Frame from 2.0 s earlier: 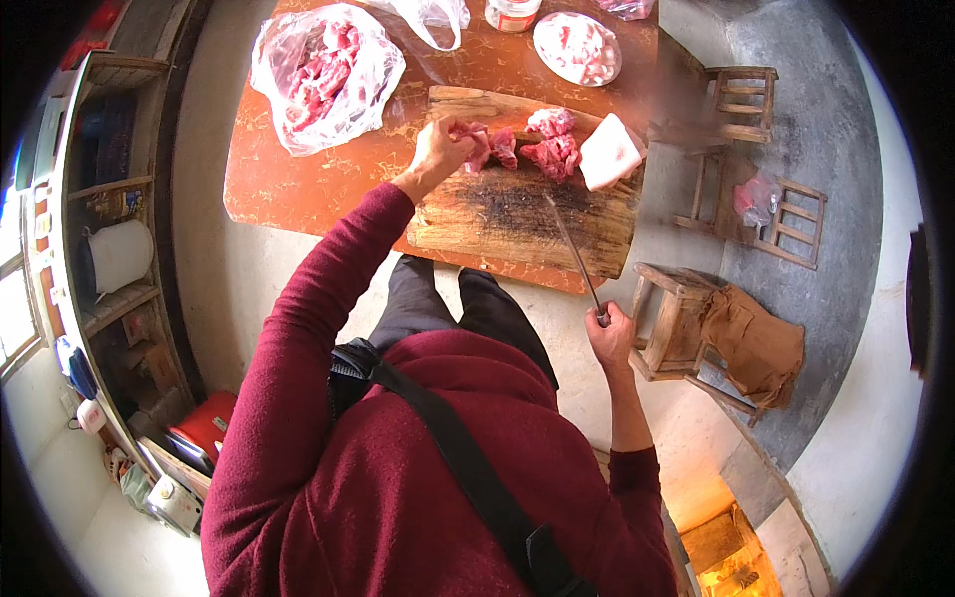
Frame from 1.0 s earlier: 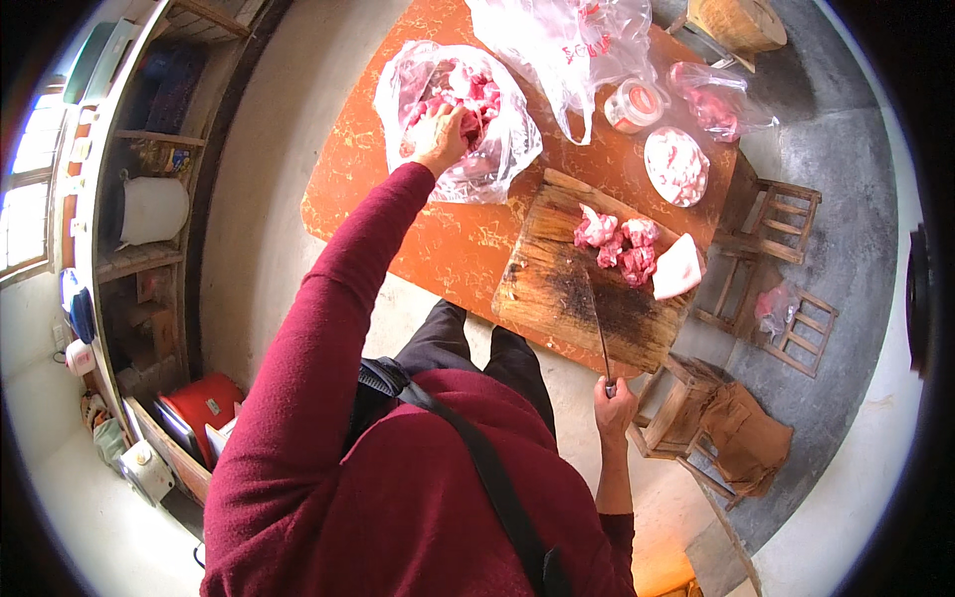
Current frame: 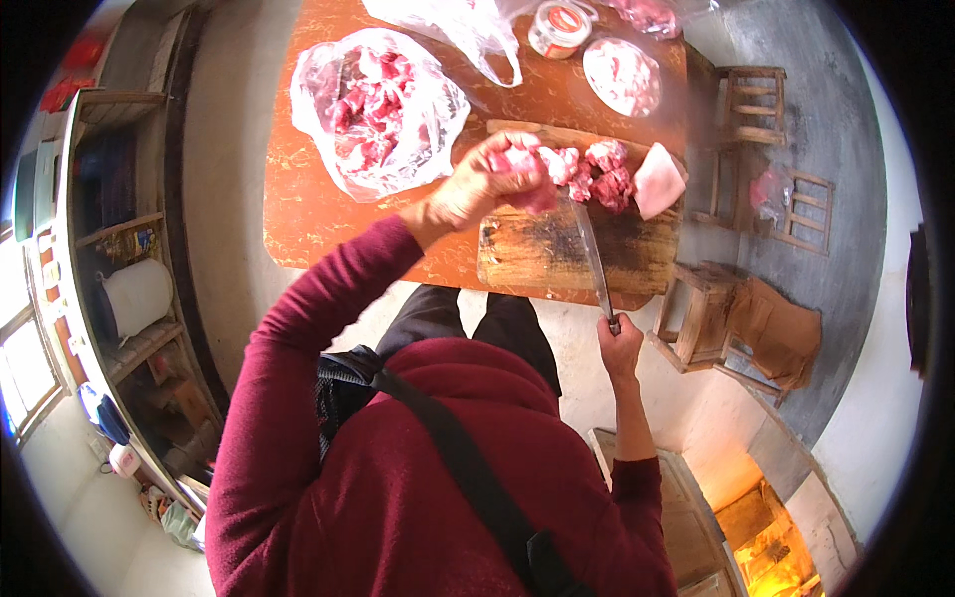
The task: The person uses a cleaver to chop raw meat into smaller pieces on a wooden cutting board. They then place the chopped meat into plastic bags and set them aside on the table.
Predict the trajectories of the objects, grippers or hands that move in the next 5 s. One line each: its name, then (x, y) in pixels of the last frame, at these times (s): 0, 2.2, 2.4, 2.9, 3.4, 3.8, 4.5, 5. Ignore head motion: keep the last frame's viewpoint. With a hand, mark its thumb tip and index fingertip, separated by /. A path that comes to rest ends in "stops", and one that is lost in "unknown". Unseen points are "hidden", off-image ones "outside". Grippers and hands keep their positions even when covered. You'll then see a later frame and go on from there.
steel cleaver: (594, 261) (628, 248) (648, 254) (702, 267) (570, 262) stops
handful of lean red meat: (522, 175) (547, 205) (565, 232) (633, 243) stops
left hand: (536, 174)/(538, 151) (542, 225)/(534, 196) (560, 248)/(558, 220) (606, 251)/(605, 218) (370, 120)/(361, 110) (409, 69)/(373, 49) (368, 52)/(369, 54) (405, 107)/(408, 70)
right hand: (603, 316)/(609, 327) (619, 312)/(614, 318) (632, 316)/(625, 323) (668, 324)/(658, 333) (594, 320)/(601, 332) (582, 320)/(587, 331) (572, 325)/(576, 335) (572, 323)/(576, 335)

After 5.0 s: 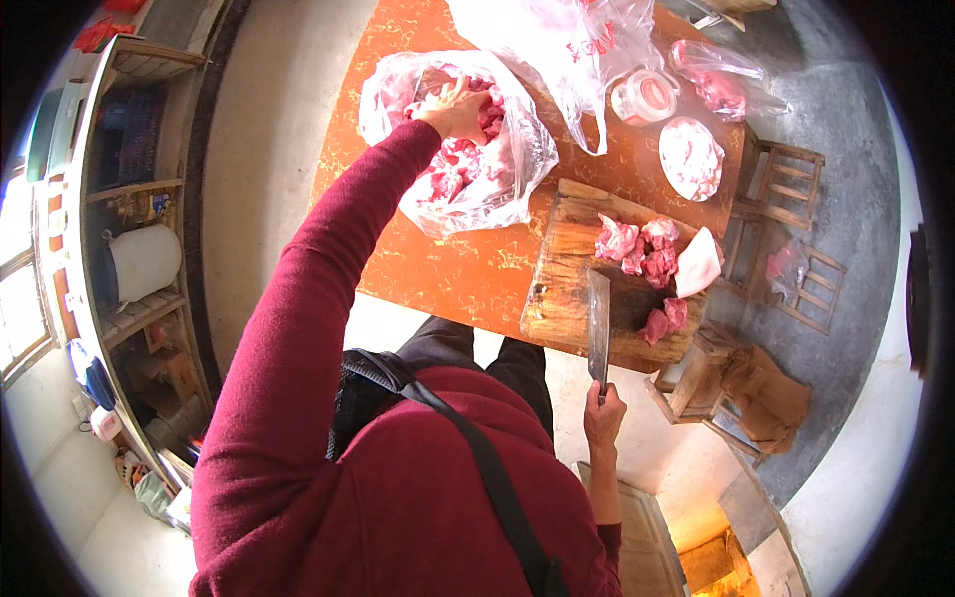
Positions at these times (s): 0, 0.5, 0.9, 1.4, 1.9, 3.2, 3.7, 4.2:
steel cleaver: (598, 325) (598, 323) (597, 322) (618, 326) (662, 336) (628, 344) (604, 305) (648, 351)
large ragged piece of raw meat: hidden (485, 101) (465, 96) (646, 287) (582, 282) (572, 274) (564, 267) (575, 277)
left hand: (477, 141)/(487, 101) (480, 114)/(483, 105) (477, 108)/(482, 110) (647, 298)/(661, 290) (584, 284)/(582, 272) (590, 309)/(599, 297) (579, 308)/(587, 298) (600, 290)/(609, 286)
right hand: (595, 383)/(596, 394) (594, 381)/(595, 392) (595, 379)/(595, 390) (615, 382)/(615, 395) (650, 390)/(645, 403) (630, 397)/(632, 406) (609, 363)/(610, 371) (641, 403)/(637, 412)

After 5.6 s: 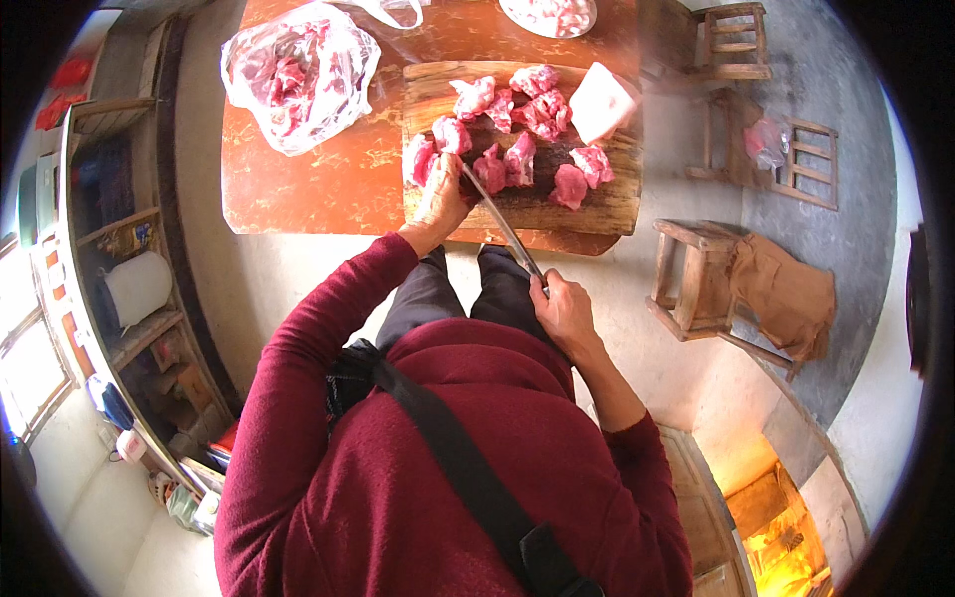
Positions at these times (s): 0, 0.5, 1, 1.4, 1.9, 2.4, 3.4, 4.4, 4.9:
steel cleaver: (500, 218) (498, 202) (587, 218) (650, 220) (605, 205) (533, 221) (565, 224) (535, 201) (520, 185)
large ragged piece of raw meat: (437, 152) (435, 155) (434, 159) (434, 159) (423, 158) (457, 161) (443, 147) stops
left hand: (480, 193)/(463, 164) (475, 202)/(480, 196) (515, 183)/(528, 151) (575, 191)/(578, 165) (485, 169)/(485, 130) (475, 154)/(465, 146) (445, 129)/(435, 110) (439, 121)/(419, 114) (449, 155)/(443, 154)
right hand: (535, 278)/(548, 289) (528, 265)/(541, 276) (590, 291)/(589, 304) (626, 290)/(616, 303) (595, 281)/(592, 294) (558, 288)/(567, 302) (575, 286)/(581, 301) (558, 268)/(568, 284) (551, 250)/(564, 264)

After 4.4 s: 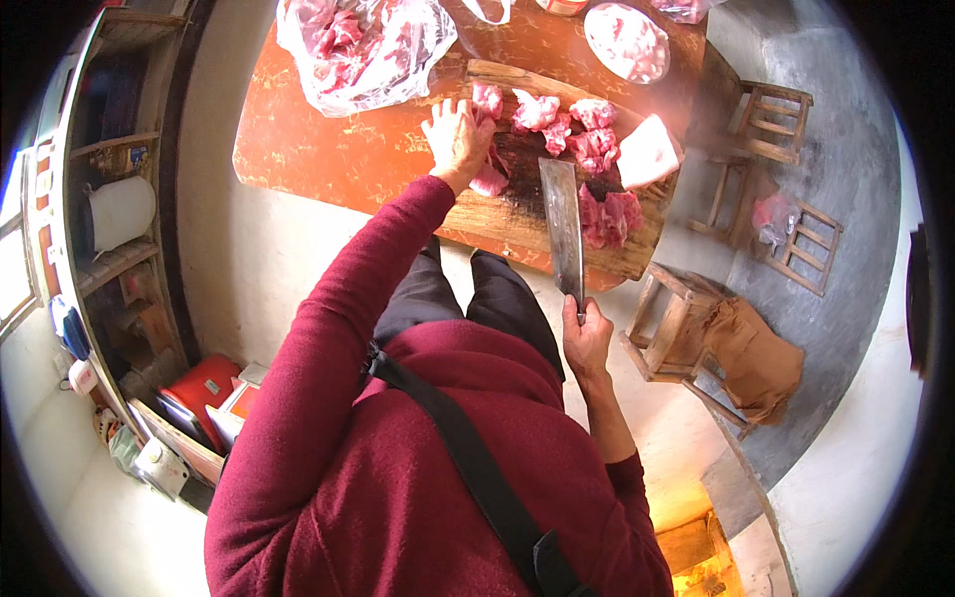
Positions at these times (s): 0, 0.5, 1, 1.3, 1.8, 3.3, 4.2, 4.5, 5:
steel cleaver: (563, 228) (553, 209) (501, 161) (484, 142) (587, 184) (641, 210) (646, 215) (654, 223) (665, 240)
fatty pink-white meat chunk: (534, 110) (534, 110) (534, 110) (534, 110) (534, 110) hidden (572, 136) (591, 152) (597, 185)
large ragged piece of raw meat: (483, 146) (482, 151) (482, 142) (482, 121) (498, 120) (549, 104) hidden hidden hidden
left hand: (487, 122)/(468, 109) (490, 160)/(484, 156) (480, 166)/(481, 158) (468, 146)/(463, 147) (499, 129)/(500, 96) (541, 101)/(562, 96) (584, 145)/(574, 123) (601, 165)/(593, 140) (595, 196)/(601, 193)
right hand: (569, 298)/(574, 314) (568, 280)/(576, 296) (548, 218)/(563, 230) (531, 196)/(544, 210) (592, 255)/(595, 271) (618, 278)/(610, 285) (620, 281)/(609, 292) (624, 288)/(613, 296) (631, 301)/(620, 308)

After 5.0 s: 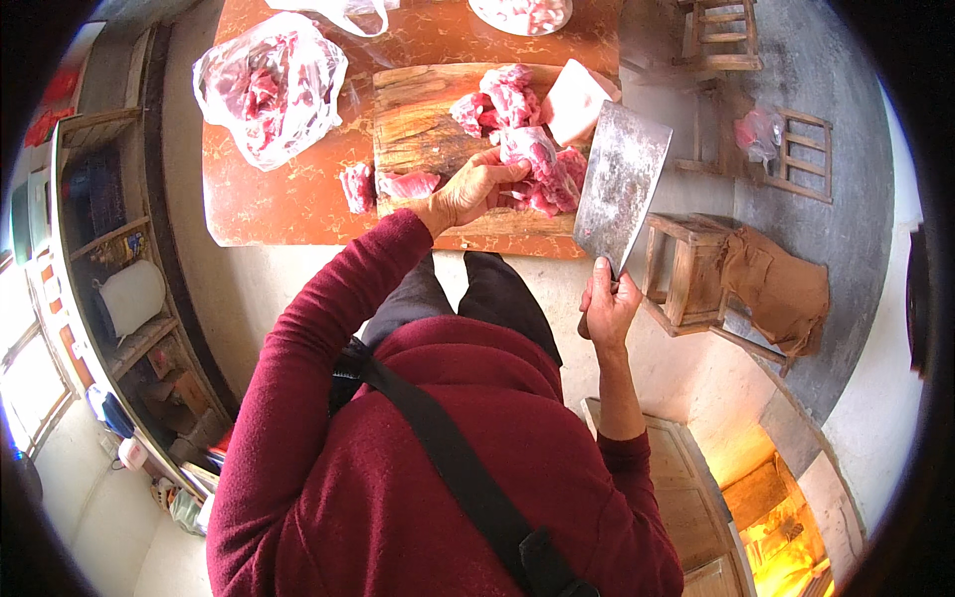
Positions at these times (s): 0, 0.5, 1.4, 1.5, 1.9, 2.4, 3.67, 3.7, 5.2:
steel cleaver: (621, 187) (624, 194) (603, 179) (601, 177) (574, 161) (569, 161) (590, 170) (588, 169) (406, 111)
fatty pink-white meat chunk: (527, 152) (545, 162) (532, 162) (527, 163) hidden hidden hidden hidden hidden
small pink meat chunk: (357, 187) (357, 187) (357, 187) (357, 187) (362, 184) (384, 157) (496, 182) stops
flat pink meat strip: (409, 184) (409, 184) (409, 184) (409, 184) (409, 184) (409, 184) (427, 175) (429, 174) (432, 157)
left hand: (526, 164)/(536, 159) (543, 177)/(542, 187) (531, 172)/(531, 154) (520, 175)/(521, 154) (367, 190)/(359, 165) (370, 151)/(397, 139) (432, 167)/(446, 158) (430, 164)/(448, 157) (428, 169)/(425, 157)
right hand: (601, 261)/(592, 272) (601, 266)/(592, 275) (592, 259)/(586, 265) (591, 258)/(585, 263) (572, 249)/(570, 251) (566, 248)/(565, 258) (579, 253)/(576, 268) (576, 254)/(573, 268) (435, 176)/(450, 189)

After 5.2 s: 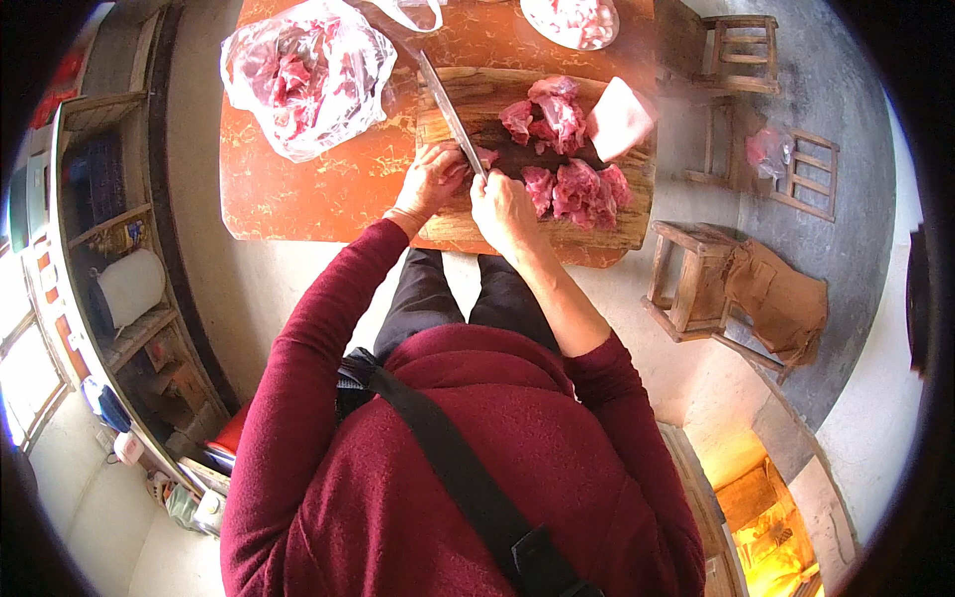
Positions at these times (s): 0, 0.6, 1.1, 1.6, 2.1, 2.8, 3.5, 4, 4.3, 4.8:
steel cleaver: (451, 113) (454, 127) (484, 174) (629, 197) (543, 238) (443, 151) (415, 134) hidden hidden hidden
flat pink meat strip: (472, 161) (471, 161) (479, 158) (533, 181) (519, 174) hidden hidden hidden hidden hidden
left hand: (465, 173)/(465, 161) (458, 171)/(458, 159) (442, 142)/(445, 133) (545, 194)/(545, 162) (511, 206)/(506, 162) (368, 298)/(368, 279) (302, 379)/(293, 370) (278, 412)/(270, 406) (284, 449)/(278, 445) (342, 513)/(338, 514)
right hand: (478, 182)/(490, 195) (480, 195)/(491, 207) (506, 235)/(517, 249) (609, 272)/(603, 285) (537, 265)/(552, 259) (455, 227)/(466, 214) (406, 189)/(422, 184) (387, 168)/(396, 151) (257, 349)/(253, 341) (314, 565)/(312, 564)

